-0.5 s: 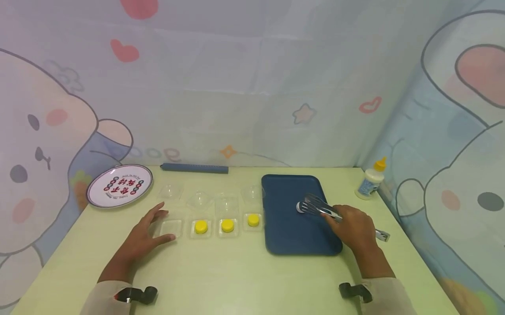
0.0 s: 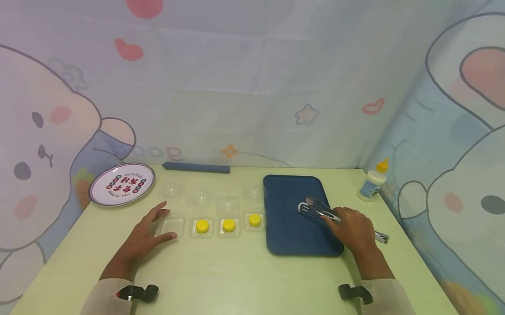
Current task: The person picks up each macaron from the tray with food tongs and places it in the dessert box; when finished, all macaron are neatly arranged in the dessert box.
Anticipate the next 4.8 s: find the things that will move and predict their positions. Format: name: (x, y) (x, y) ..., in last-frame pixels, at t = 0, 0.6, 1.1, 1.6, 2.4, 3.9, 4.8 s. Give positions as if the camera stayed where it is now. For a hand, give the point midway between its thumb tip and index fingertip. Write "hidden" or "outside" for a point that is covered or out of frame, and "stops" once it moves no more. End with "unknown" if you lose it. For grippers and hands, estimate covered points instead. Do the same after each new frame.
metal food tongs: (339, 219) (339, 219) (338, 220) (335, 220) (317, 212) (275, 206) (249, 206)
pink macaron: (303, 208) (303, 208) (301, 207) (298, 206) (281, 203) (238, 200) (213, 203)
right hand: (322, 211) (321, 212) (320, 212) (318, 212) (301, 207) (260, 201) (238, 203)

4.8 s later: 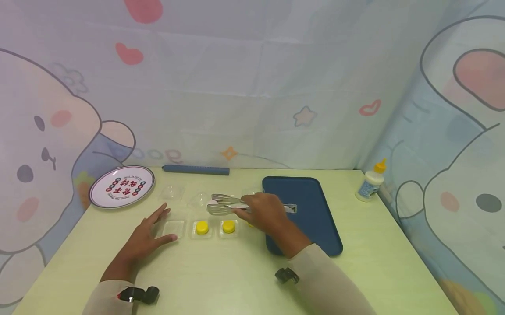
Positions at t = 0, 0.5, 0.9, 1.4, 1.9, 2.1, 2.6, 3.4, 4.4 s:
metal food tongs: (249, 207) (232, 211) (219, 212) (206, 215) (201, 216) (201, 216) (200, 218) (198, 217) (216, 211)
pink macaron: (212, 204) (196, 210) (183, 211) (172, 216) (170, 222) (171, 222) (170, 224) stops
right hand: (238, 204) (224, 211) (213, 212) (199, 214) (196, 217) (195, 218) (193, 220) (193, 220) (209, 210)

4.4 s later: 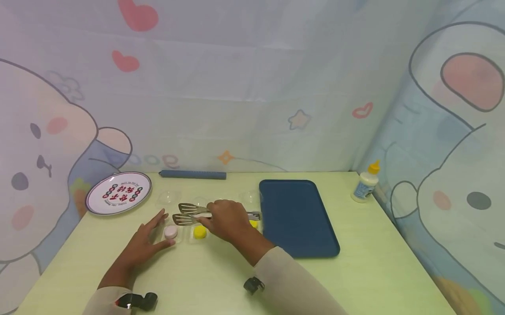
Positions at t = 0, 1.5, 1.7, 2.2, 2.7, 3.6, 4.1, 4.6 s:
metal food tongs: (213, 215) (292, 214) (303, 216) (326, 219) (341, 220) (354, 223) stops
left hand: (173, 221) (173, 220) (173, 221) (173, 219) (174, 219) (174, 219) (174, 219) (183, 209)
right hand: (206, 213) (281, 206) (293, 206) (315, 209) (328, 207) (342, 214) (343, 216) (324, 201)

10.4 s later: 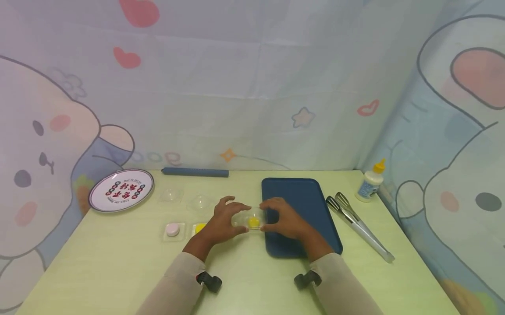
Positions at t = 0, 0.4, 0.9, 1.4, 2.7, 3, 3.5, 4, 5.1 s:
left hand: (247, 215) (248, 216) (248, 215) (248, 216) (223, 204) (224, 204) (221, 197) stops
right hand: (258, 213) (259, 215) (258, 216) (258, 217) (238, 203) (235, 203) (235, 198) stops

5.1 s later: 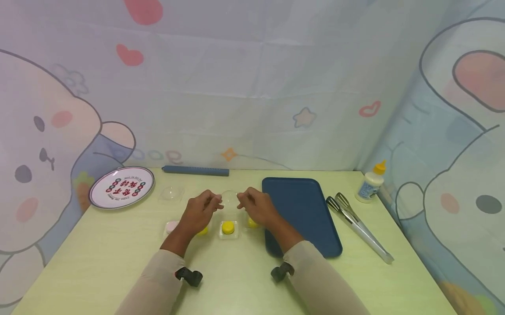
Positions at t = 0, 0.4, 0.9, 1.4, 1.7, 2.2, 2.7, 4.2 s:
clear plastic dome lid: (230, 200) (229, 208) (228, 219) (228, 224) stops
left hand: (222, 197) (223, 204) (224, 216) (225, 221) (225, 221) (224, 222) (224, 221) (198, 196)
right hand: (238, 197) (235, 205) (235, 216) (234, 220) (234, 221) (234, 222) (234, 221) (223, 201)

